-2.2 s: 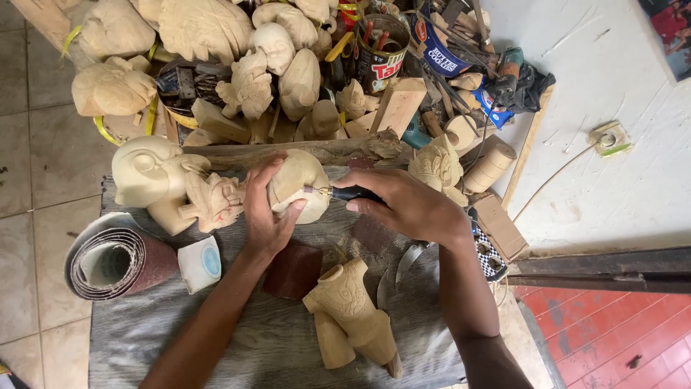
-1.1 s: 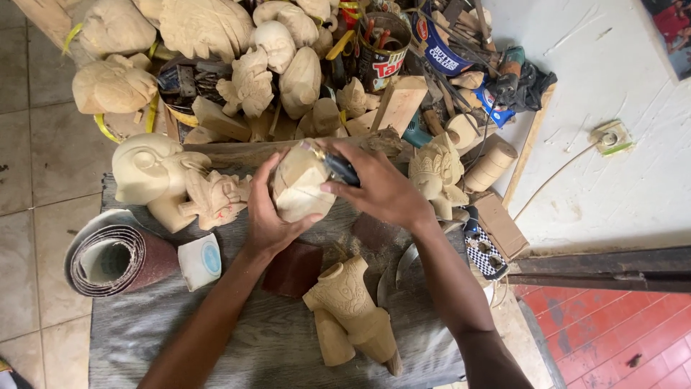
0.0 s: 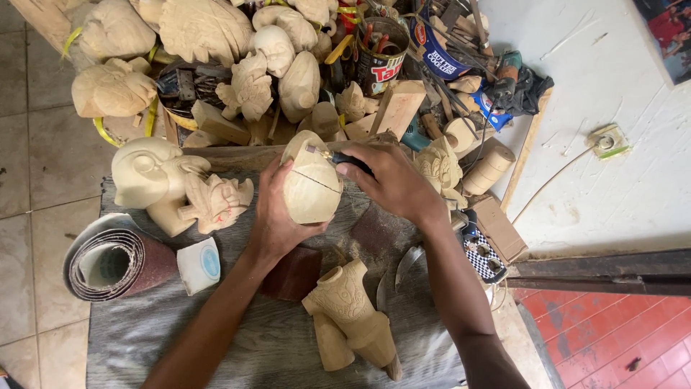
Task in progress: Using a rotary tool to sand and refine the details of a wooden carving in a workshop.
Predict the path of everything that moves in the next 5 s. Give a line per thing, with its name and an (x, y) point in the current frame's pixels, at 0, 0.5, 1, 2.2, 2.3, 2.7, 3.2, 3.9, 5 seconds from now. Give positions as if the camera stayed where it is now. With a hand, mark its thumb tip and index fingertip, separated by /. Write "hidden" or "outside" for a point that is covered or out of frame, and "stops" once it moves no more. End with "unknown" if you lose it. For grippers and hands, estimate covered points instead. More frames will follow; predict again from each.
right hand: (338, 167)/(325, 156) (346, 174)/(333, 161) (344, 172)/(333, 162) (347, 171)/(333, 157) (342, 166)/(329, 151) (340, 171)/(331, 162) (339, 167)/(331, 160) (339, 162)/(330, 150) (352, 175)/(342, 163)

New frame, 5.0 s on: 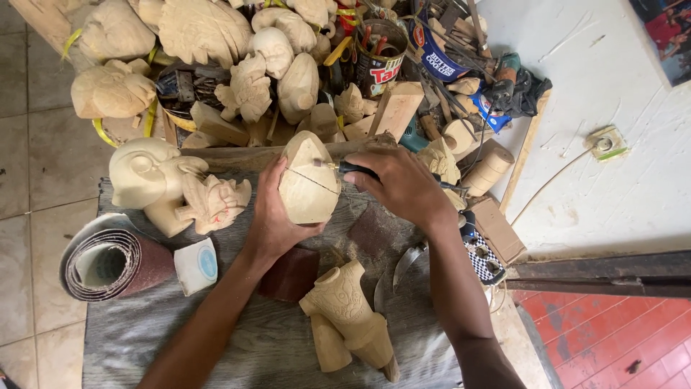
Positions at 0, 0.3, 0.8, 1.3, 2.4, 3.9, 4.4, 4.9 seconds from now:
black rotary tool: (369, 173) (372, 169) (377, 175) (380, 172) (365, 177) (350, 185) (360, 163) (356, 172)
right hand: (349, 175)/(339, 164) (350, 167)/(339, 153) (357, 176)/(344, 164) (357, 175)/(347, 165) (344, 177)/(337, 169) (333, 188)/(342, 181) (339, 170)/(350, 165) (335, 182)/(341, 178)

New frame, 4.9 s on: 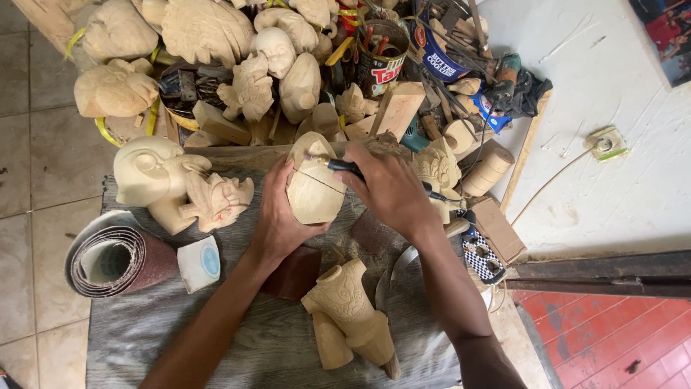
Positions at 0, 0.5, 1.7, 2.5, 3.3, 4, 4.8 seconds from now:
black rotary tool: (360, 171) (359, 174) (370, 169) (377, 167) (388, 169) (381, 175) (357, 180)
right hand: (339, 180)/(345, 176) (339, 183)/(346, 177) (345, 176)/(347, 169) (352, 174)/(353, 167) (366, 175)/(367, 168) (358, 180)/(357, 174) (338, 185)/(345, 178)

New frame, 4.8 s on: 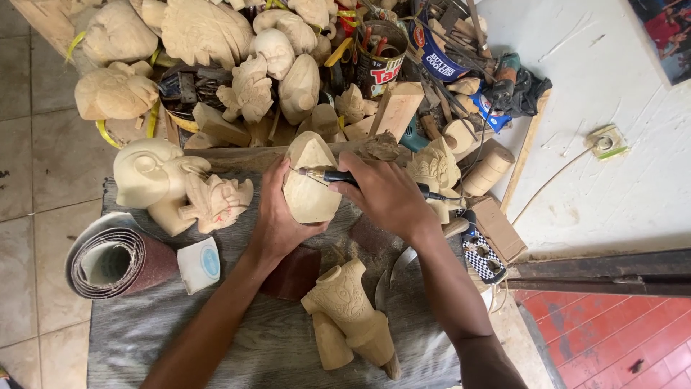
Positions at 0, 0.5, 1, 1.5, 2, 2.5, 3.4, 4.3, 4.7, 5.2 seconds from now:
black rotary tool: (355, 179) (363, 176) (363, 165) (360, 175) (358, 183) (360, 173) (375, 177) (362, 176) (353, 182) (365, 166)
right hand: (336, 185)/(343, 178) (346, 178)/(352, 172) (342, 174)/(349, 169) (339, 181)/(342, 176) (341, 190)/(346, 188) (341, 182)/(346, 178) (355, 183)/(355, 175) (343, 179)/(350, 175) (338, 188)/(344, 182) (346, 176)/(350, 169)

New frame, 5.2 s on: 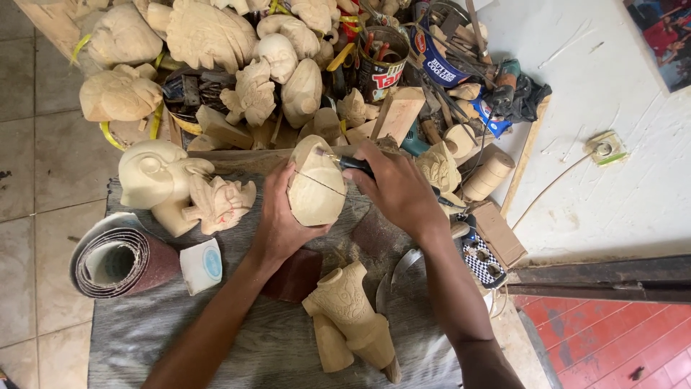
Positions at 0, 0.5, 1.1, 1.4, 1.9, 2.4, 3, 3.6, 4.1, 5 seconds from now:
black rotary tool: (367, 169) (372, 170) (374, 172) (371, 175) (371, 166) (362, 169) (364, 173) (362, 180) (359, 184) (360, 189)
left hand: (331, 224)/(290, 164) (330, 223)/(289, 164) (329, 223)/(285, 162) (329, 224)/(287, 162) (331, 223)/(291, 163) (324, 220)/(300, 171) (316, 216)/(280, 161) (314, 210)/(283, 165) stops
right hand: (348, 179)/(352, 172) (351, 177)/(354, 171) (344, 181)/(350, 173) (347, 184)/(350, 174) (351, 176)/(354, 168) (345, 172)/(343, 163) (347, 174)/(345, 163) (347, 181)/(336, 174) (346, 189)/(331, 177) (342, 192)/(324, 178)

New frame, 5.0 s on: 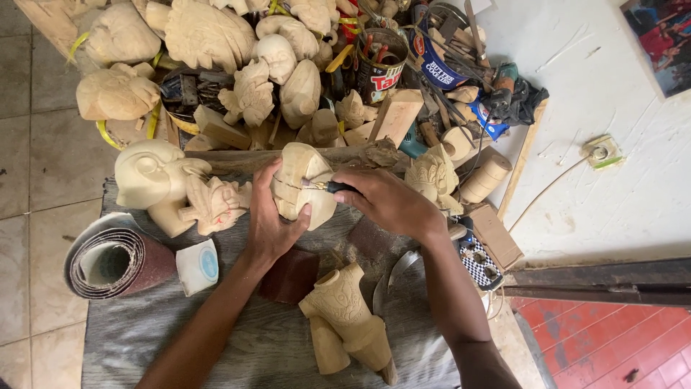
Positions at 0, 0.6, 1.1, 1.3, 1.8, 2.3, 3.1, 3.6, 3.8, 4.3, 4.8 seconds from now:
black rotary tool: (357, 190) (358, 187) (357, 189) (358, 187) (359, 180) (365, 179) (371, 180) (358, 196) (361, 189) (358, 195) (357, 196)
right hand: (340, 193)/(321, 178) (343, 188)/(323, 169) (341, 191)/(321, 174) (342, 190)/(322, 172) (343, 185)/(328, 173) (347, 180)/(333, 171) (354, 184)/(340, 174) (337, 198)/(318, 184) (343, 193)/(323, 179) (337, 196)/(315, 186) (335, 204)/(314, 186)

